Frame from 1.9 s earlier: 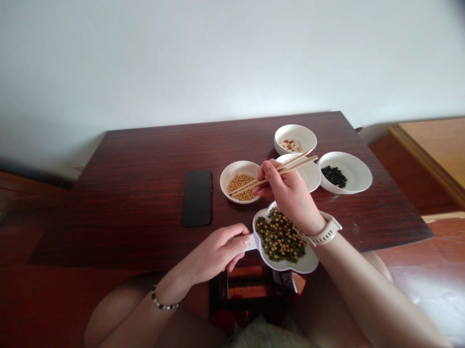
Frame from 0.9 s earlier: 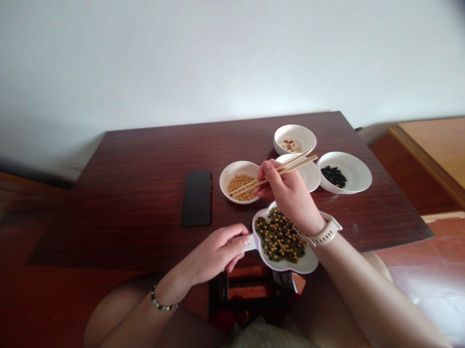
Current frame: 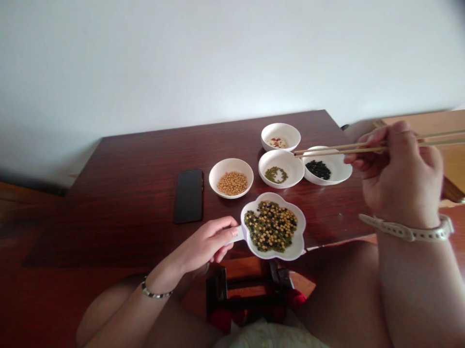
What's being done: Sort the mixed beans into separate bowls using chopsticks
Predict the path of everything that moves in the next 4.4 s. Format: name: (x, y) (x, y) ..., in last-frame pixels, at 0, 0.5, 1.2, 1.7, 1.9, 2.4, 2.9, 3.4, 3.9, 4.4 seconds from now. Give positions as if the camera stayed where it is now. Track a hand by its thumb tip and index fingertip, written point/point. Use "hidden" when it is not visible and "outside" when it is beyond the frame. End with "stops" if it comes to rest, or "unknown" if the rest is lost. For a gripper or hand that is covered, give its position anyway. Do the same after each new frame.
pair of wooden chopsticks: (381, 146) (415, 152) (264, 168) (264, 166) (262, 167) (260, 170) (260, 169) (277, 160) (360, 150) (320, 200)
right hand: (383, 127)/(369, 146) (403, 140)/(391, 148) (247, 153)/(253, 175) (248, 153)/(252, 176) (244, 154)/(250, 177) (242, 158)/(248, 180) (242, 157)/(247, 179) (261, 141)/(265, 168) (347, 125)/(340, 151) (308, 183)/(304, 203)

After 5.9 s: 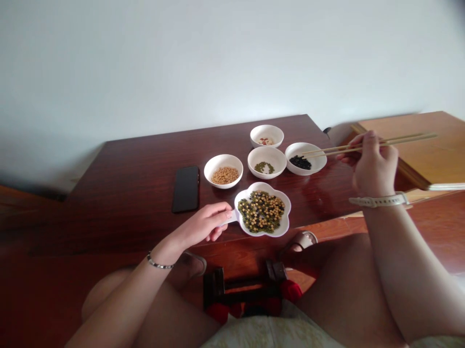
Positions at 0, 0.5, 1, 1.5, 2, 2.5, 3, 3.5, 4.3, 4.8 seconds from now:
pair of wooden chopsticks: (365, 147) (338, 170) (304, 184) (307, 183) (310, 181) (310, 181) (329, 168) (371, 150) (308, 173) (313, 171)
right hand: (371, 133)/(354, 144) (333, 149)/(325, 171) (298, 169)/(295, 188) (297, 165)/(298, 184) (301, 163)/(301, 183) (300, 164)/(300, 183) (326, 144)/(323, 166) (375, 130)/(365, 145) (299, 159)/(296, 178) (303, 157)/(299, 177)

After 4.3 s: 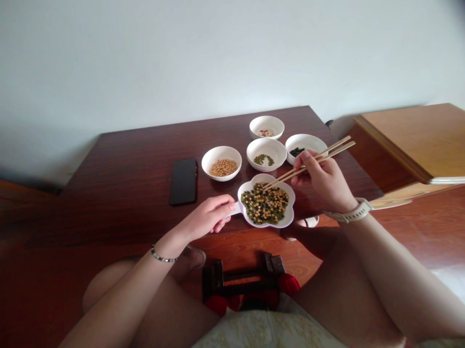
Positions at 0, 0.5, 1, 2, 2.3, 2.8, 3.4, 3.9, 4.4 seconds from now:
pair of wooden chopsticks: (308, 164) (314, 162) (312, 164) (308, 165) (307, 165) (310, 164) (310, 164) (297, 143) (292, 140)
right hand: (299, 149)/(295, 170) (303, 147)/(299, 169) (299, 150)/(296, 172) (296, 148)/(296, 171) (295, 148)/(295, 171) (299, 148)/(297, 172) (299, 149)/(296, 171) (295, 117)/(291, 140) (284, 119)/(280, 141)

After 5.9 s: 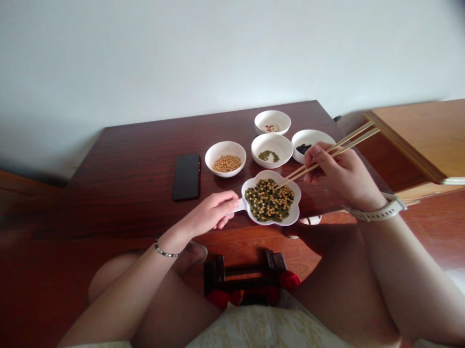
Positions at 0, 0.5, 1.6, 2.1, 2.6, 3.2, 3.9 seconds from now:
pair of wooden chopsticks: (325, 158) (324, 158) (325, 158) (326, 158) (325, 157) (324, 157) (386, 135)
right hand: (308, 144)/(306, 167) (306, 145)/(305, 167) (306, 147)/(306, 169) (306, 145)/(306, 168) (306, 145)/(305, 168) (305, 144)/(304, 167) (387, 115)/(378, 133)

